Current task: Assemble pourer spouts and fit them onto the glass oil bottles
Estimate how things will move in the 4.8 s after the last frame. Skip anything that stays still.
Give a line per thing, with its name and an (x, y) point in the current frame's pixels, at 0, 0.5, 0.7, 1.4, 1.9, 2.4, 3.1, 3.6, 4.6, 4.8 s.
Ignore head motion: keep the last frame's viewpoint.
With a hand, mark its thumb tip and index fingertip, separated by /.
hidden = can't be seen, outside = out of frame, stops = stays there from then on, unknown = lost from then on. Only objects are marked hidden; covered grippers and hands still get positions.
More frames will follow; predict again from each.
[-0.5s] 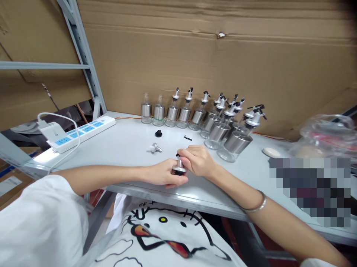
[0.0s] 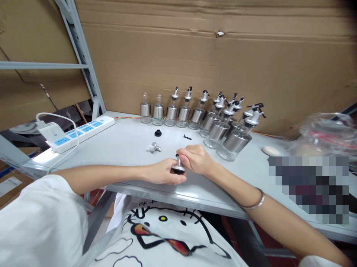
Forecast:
black plastic spout lever: hidden hidden hidden (181, 162) hidden hidden (180, 162) (185, 152) (191, 142) (189, 142)
tiny black spout cap: (177, 155) (177, 155) (178, 155) hidden hidden (177, 156) hidden hidden (193, 151) (193, 151)
left hand: (186, 180)/(177, 180) (186, 181)/(174, 178) (186, 181)/(174, 178) (180, 184)/(174, 181) (180, 183)/(177, 180) (179, 181)/(175, 179) (177, 183)/(170, 176) (177, 185)/(172, 180) (187, 184)/(180, 176) (187, 184)/(180, 176)
right hand: (181, 156)/(180, 161) (182, 155)/(180, 161) (182, 155)/(179, 161) (174, 169)/(182, 162) (178, 161)/(181, 164) (181, 159)/(179, 163) (173, 174)/(178, 162) (185, 158)/(177, 160) (196, 140)/(191, 142) (196, 140)/(190, 141)

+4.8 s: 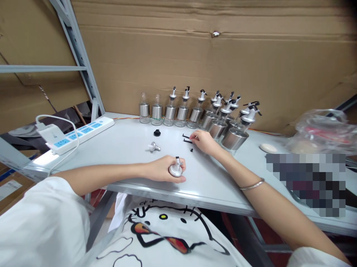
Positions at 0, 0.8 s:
left hand: (186, 182)/(179, 174) (186, 175)/(179, 158)

